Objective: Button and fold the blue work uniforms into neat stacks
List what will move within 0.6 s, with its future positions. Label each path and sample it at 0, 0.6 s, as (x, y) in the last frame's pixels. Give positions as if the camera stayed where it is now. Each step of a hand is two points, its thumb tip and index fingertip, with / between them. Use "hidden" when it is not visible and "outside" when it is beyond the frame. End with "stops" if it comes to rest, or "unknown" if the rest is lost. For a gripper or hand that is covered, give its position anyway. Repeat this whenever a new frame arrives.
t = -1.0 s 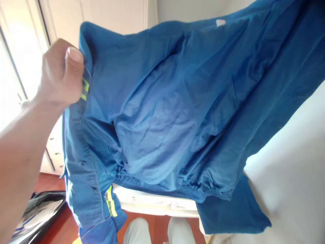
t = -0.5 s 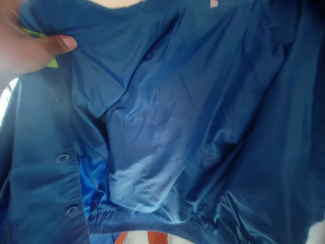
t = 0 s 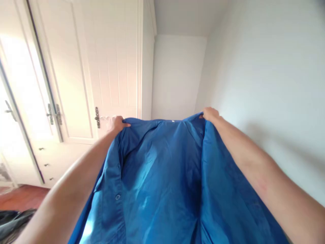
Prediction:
blue work jacket with yellow stripes: (165, 186) (162, 203)
left hand: (130, 123)/(122, 122) (136, 153)/(132, 151)
right hand: (200, 117)/(203, 117) (191, 148)/(194, 149)

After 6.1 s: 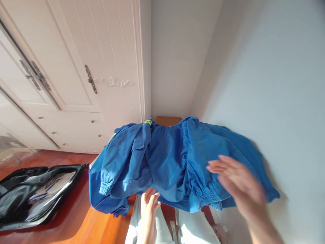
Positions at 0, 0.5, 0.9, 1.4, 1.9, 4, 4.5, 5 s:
blue work jacket with yellow stripes: (165, 163) (170, 162) (180, 169) (172, 168) (172, 170) (167, 167) stops
left hand: (156, 191)/(151, 188) (152, 179)/(150, 177) (148, 180)/(148, 177) (173, 180)/(174, 179) (176, 186)/(176, 187) unknown

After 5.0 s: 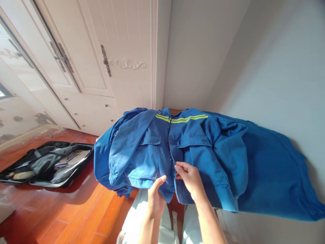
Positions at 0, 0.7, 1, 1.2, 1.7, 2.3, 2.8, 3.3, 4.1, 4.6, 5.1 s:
left hand: (165, 176)/(168, 174) (162, 177)/(166, 174) (167, 195)/(167, 215) (161, 171)/(162, 163) (167, 160)/(173, 161) (171, 153)/(174, 157) (173, 151)/(173, 155) (173, 149)/(170, 155) (173, 154)/(172, 153) stops
right hand: (175, 165)/(173, 163) (176, 170)/(175, 163) (175, 168)/(175, 169) (177, 170)/(175, 171) (174, 161)/(163, 157) (172, 157)/(169, 152) (184, 158)/(172, 149) (179, 153)/(174, 148) (178, 155)/(175, 150) (175, 156)/(173, 153) (176, 158)/(171, 152)

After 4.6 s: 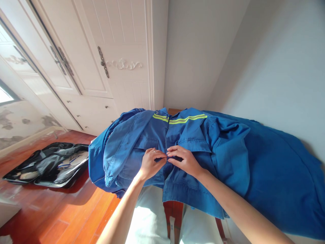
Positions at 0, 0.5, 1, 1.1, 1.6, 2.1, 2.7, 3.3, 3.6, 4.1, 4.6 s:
right hand: (169, 160)/(167, 157) (171, 162)/(165, 155) (169, 160)/(167, 156) (169, 158)/(167, 155) (170, 156)/(166, 151) (170, 156)/(166, 152) (170, 155)/(168, 151) (170, 153)/(168, 152) (169, 155)/(168, 153) (170, 158)/(166, 154) (171, 158)/(166, 153)

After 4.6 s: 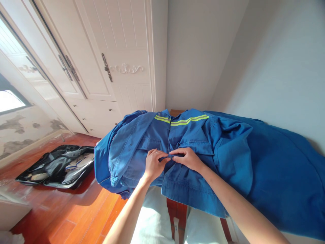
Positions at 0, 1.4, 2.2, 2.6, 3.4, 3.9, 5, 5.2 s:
left hand: (170, 158)/(170, 157) (168, 158)/(167, 156) (171, 159)/(168, 156) (169, 160)/(168, 158) (167, 172)/(171, 172) (167, 148)/(168, 146) (165, 151)/(168, 141) (168, 150)/(172, 140)
right hand: (174, 158)/(169, 154) (174, 159)/(169, 150) (175, 160)/(169, 148) (175, 161)/(167, 149) (171, 154)/(172, 144) (182, 156)/(183, 154) (179, 151)/(169, 146) (179, 147)/(172, 148)

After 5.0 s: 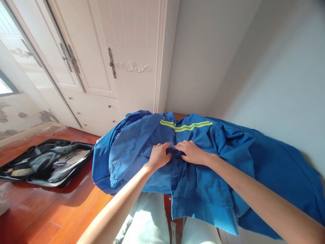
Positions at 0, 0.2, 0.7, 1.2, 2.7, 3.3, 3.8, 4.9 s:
right hand: (183, 155)/(173, 149) (183, 151)/(175, 151) (181, 149)/(177, 152) (176, 153)/(170, 150) stops

